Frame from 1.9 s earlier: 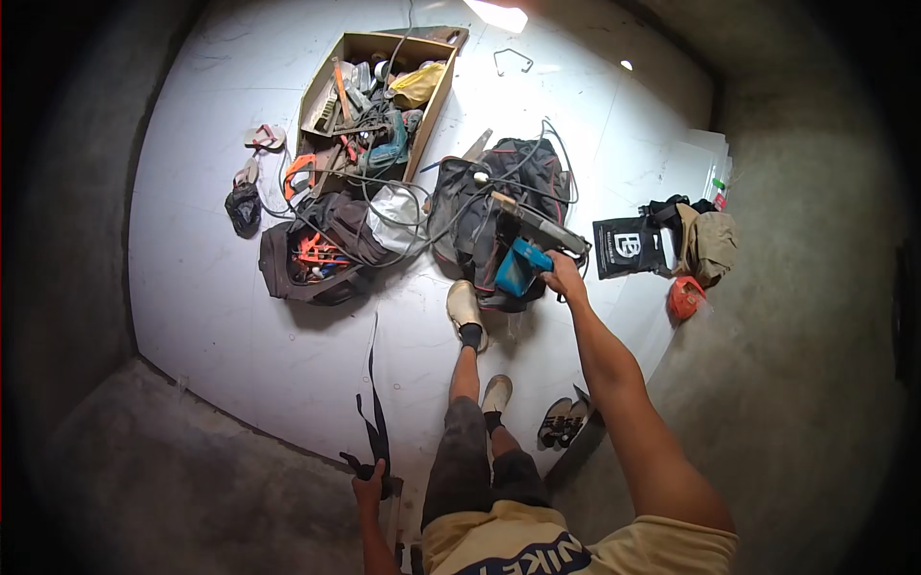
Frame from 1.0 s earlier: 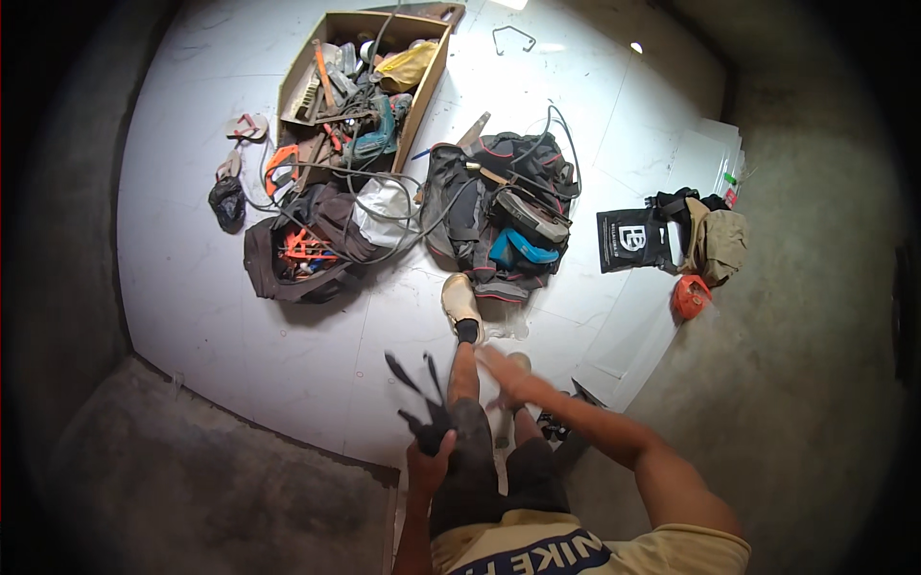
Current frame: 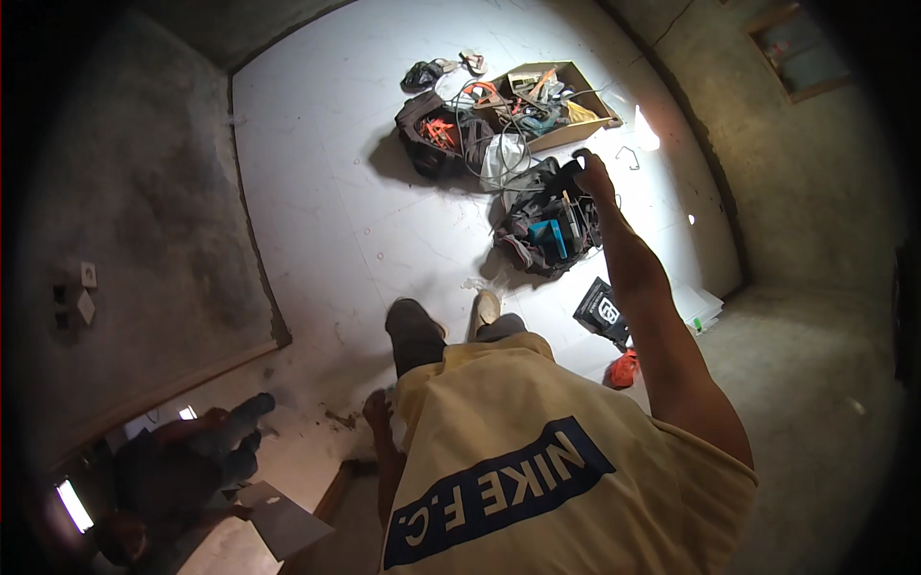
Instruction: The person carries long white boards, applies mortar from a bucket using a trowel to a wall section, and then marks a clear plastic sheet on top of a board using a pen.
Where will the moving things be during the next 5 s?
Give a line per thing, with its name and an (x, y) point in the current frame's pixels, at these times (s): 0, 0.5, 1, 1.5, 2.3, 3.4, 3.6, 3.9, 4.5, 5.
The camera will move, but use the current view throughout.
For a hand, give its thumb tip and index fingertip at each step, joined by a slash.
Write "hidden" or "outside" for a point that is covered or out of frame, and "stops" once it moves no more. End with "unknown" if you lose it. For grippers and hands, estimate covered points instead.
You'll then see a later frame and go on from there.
long white board with a round hole: (282, 520) (282, 520) (282, 520) (263, 523) (277, 515) (280, 533) (290, 522) (300, 514) (292, 493) (309, 508)
left hand: (380, 392)/(380, 391) (393, 427)/(389, 424) (292, 522)/(297, 535) (270, 538)/(279, 537) (255, 521)/(259, 523) (311, 533)/(315, 537) (330, 527)/(335, 529) (357, 523)/(364, 522) (391, 481)/(392, 488) (414, 478)/(430, 483)
right hand: (581, 168)/(576, 154) (428, 313)/(423, 305) (316, 274)/(315, 271) (310, 276)/(310, 277) (230, 331)/(234, 329) (298, 407)/(301, 404) (289, 408)/(292, 404) (280, 441)/(283, 437) (267, 512)/(283, 492) (292, 507)/(295, 504)

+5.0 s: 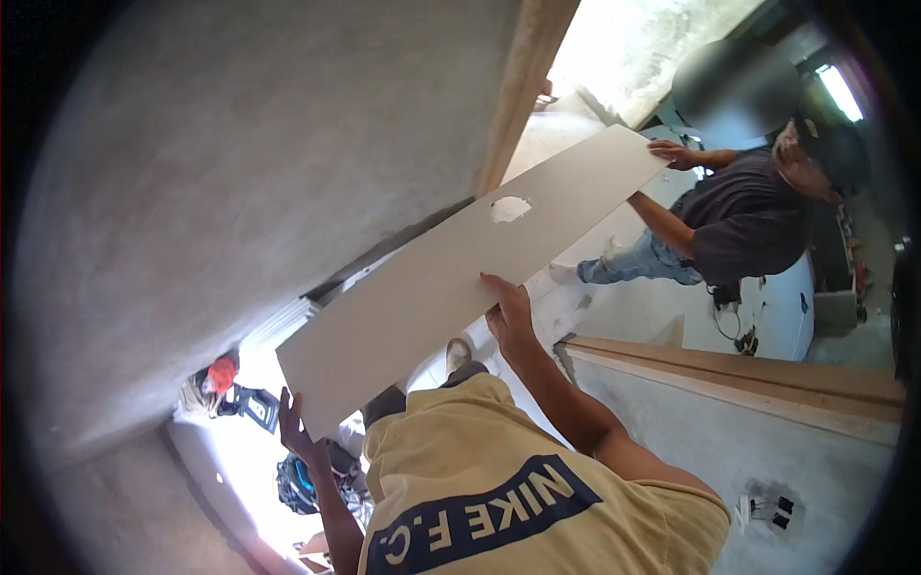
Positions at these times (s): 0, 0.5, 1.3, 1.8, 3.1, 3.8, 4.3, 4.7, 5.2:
long white board with a round hole: (468, 266) (392, 343) (281, 476) (328, 424) (393, 368) (386, 363) (267, 416) (247, 466) (217, 483)
left hand: (307, 406)/(295, 393) (301, 485)/(268, 483) outside outside (193, 481)/(196, 458) (193, 478)/(192, 456) (201, 542)/(184, 545) (220, 541)/(226, 543) (213, 532)/(221, 535)
right hand: (489, 275)/(492, 267) (415, 340)/(413, 335) (344, 387)/(359, 412) (365, 410)/(365, 385) (472, 373)/(474, 355) (468, 360)/(469, 358) (464, 344)/(465, 344) (502, 324)/(505, 321) (400, 334)/(404, 329)

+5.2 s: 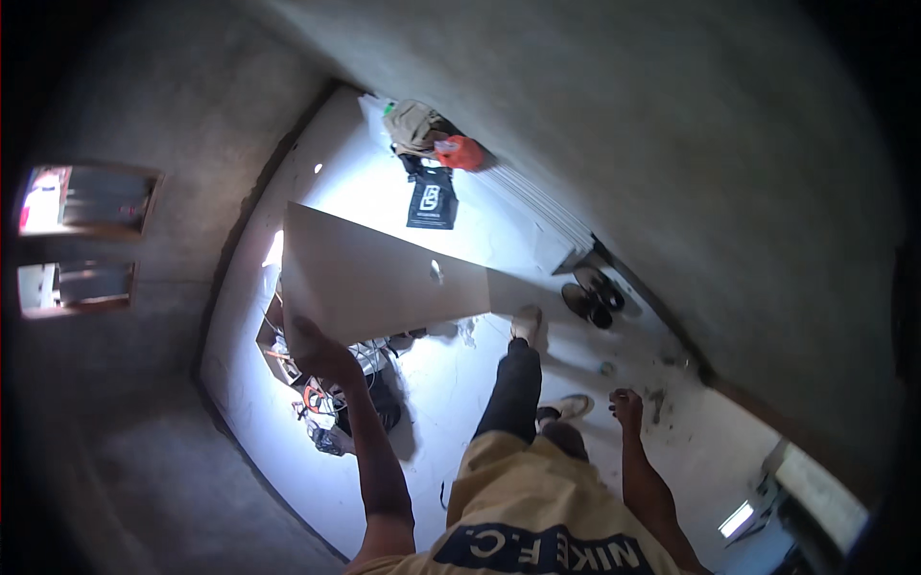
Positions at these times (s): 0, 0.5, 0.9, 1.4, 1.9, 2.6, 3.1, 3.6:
long white board with a round hole: (381, 280) (377, 270) (360, 315) (373, 325) (367, 324) (365, 325) (367, 315) (356, 317)
long plain glossy white board: (511, 213) (511, 213) (507, 218) (519, 219) (519, 218) (500, 212) (519, 242) (545, 299)
left hand: (301, 315)/(299, 311) (324, 318)/(307, 322) (234, 361)/(224, 365) (216, 369)/(215, 372) (208, 369)/(211, 371) (229, 382)/(213, 381) (249, 385)/(226, 380) (260, 387)/(242, 382)
right hand: (613, 392)/(615, 390) (563, 277)/(567, 280) (562, 262)/(573, 257) (567, 261)/(573, 266) (558, 259)/(573, 266) (543, 263)/(548, 258) (602, 291)/(606, 288) (663, 344)/(682, 349)

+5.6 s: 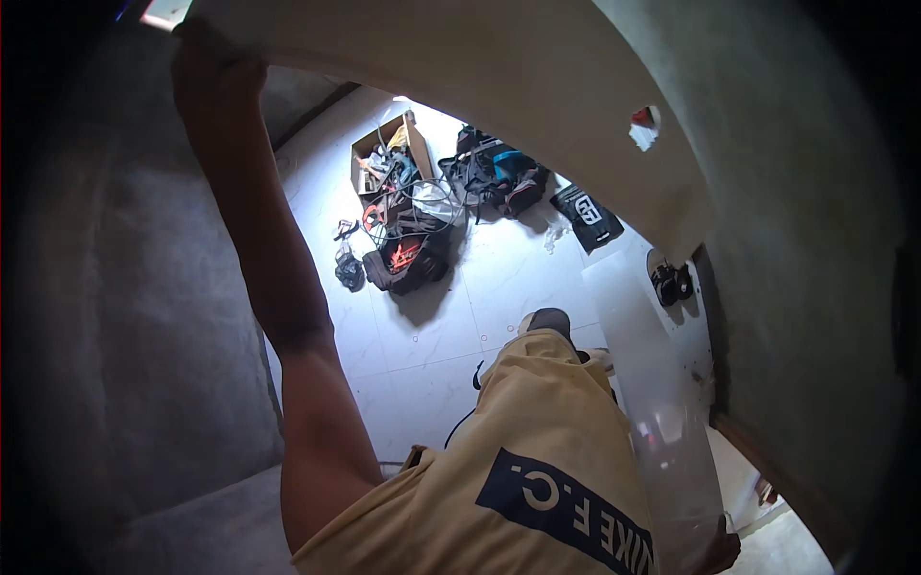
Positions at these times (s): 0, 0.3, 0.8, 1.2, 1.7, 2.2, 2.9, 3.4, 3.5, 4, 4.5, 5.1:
long white board with a round hole: (532, 79) (378, 94) (285, 158) (275, 222) (375, 217) (522, 308) (567, 345) (550, 281) (547, 278) (536, 275) (529, 281) (485, 307)
long plain glossy white board: (651, 395) (620, 368) (581, 334) (575, 315) (578, 292) (578, 292) (578, 292) (578, 292) (578, 292) (578, 292) (547, 315) (526, 348)
left hand: (191, 13)/outside (116, 113)/(149, 78) (50, 255)/(64, 204) (70, 333)/(64, 296) (145, 321)/(111, 319) (245, 275)/(257, 256) (415, 279)/(429, 279) (463, 262)/(451, 258) (464, 255)/(451, 251) (467, 251)/(452, 250) (457, 263)/(447, 267) (400, 292)/(388, 288)
right hand: (727, 521)/(724, 546) (723, 468)/(731, 493) (677, 386)/(700, 387) (661, 355)/(682, 342) (616, 383)/(623, 382) (616, 377)/(584, 356) (618, 393)/(616, 390) (617, 337)/(606, 328) (609, 327)/(598, 319) (590, 312)/(582, 323) (596, 309)/(595, 323) (581, 339)/(587, 357)

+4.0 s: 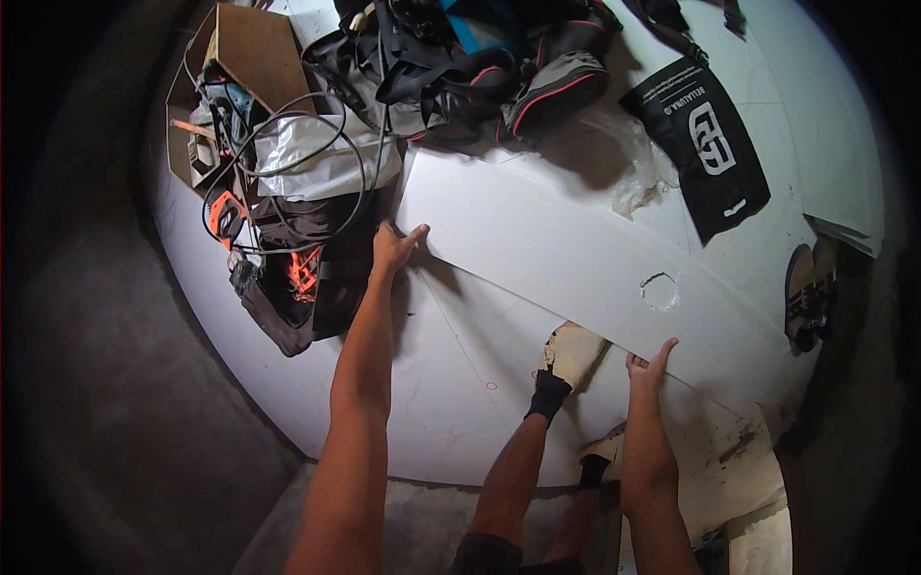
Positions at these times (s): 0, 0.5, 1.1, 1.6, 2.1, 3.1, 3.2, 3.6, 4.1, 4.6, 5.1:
long white board with a round hole: (583, 266) (578, 318) (489, 519) outside outside outside outside outside outside hidden hidden
long plain glossy white board: (597, 237) (587, 299) (532, 459) (392, 525) (324, 525) (287, 561) outside outside outside hidden hidden
left hand: (426, 228)/(394, 226) (405, 296)/(388, 296) (301, 504)/(280, 478) outside outside outside outside unknown
right hand: (678, 339)/(658, 340) (700, 370)/(688, 376) (674, 526)/(672, 524) outside/(601, 564) (441, 531)/(457, 505) (358, 512)/(337, 497) (348, 514)/(323, 506) (392, 568)/(387, 538) outside unknown

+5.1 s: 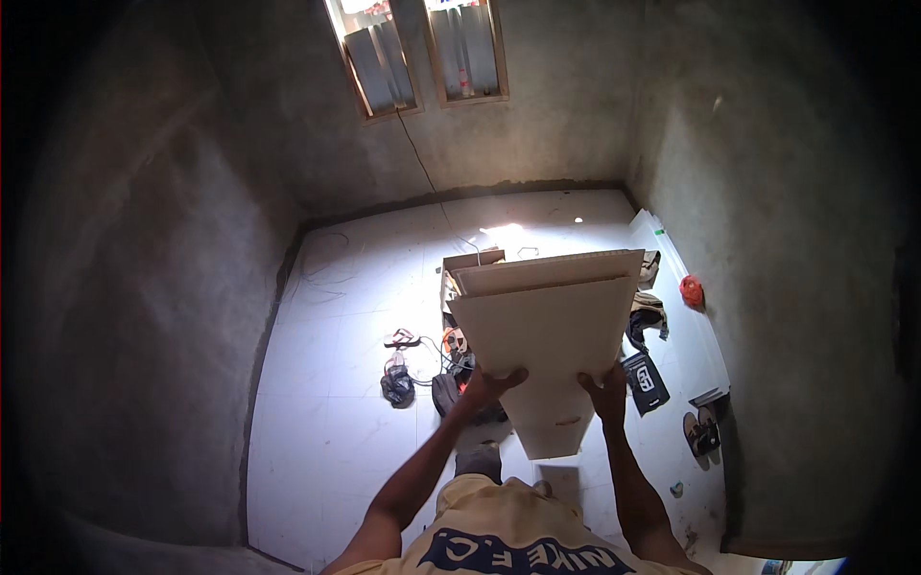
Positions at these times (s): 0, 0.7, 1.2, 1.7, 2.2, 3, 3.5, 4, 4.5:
long white board with a round hole: (547, 352) (717, 354) (771, 434) (786, 459) (807, 509) hidden hidden hidden hidden
long plain glossy white board: (550, 323) (749, 324) (807, 417) (798, 462) (811, 520) hidden hidden hidden hidden
left hand: (527, 370)/(517, 352) (686, 366)/(674, 355) (763, 428)/(769, 385) (799, 433)/(803, 420) (824, 485)/(832, 471) unknown
right hand: (579, 378)/(598, 354) (673, 519)/(686, 519) outside outside outside unknown

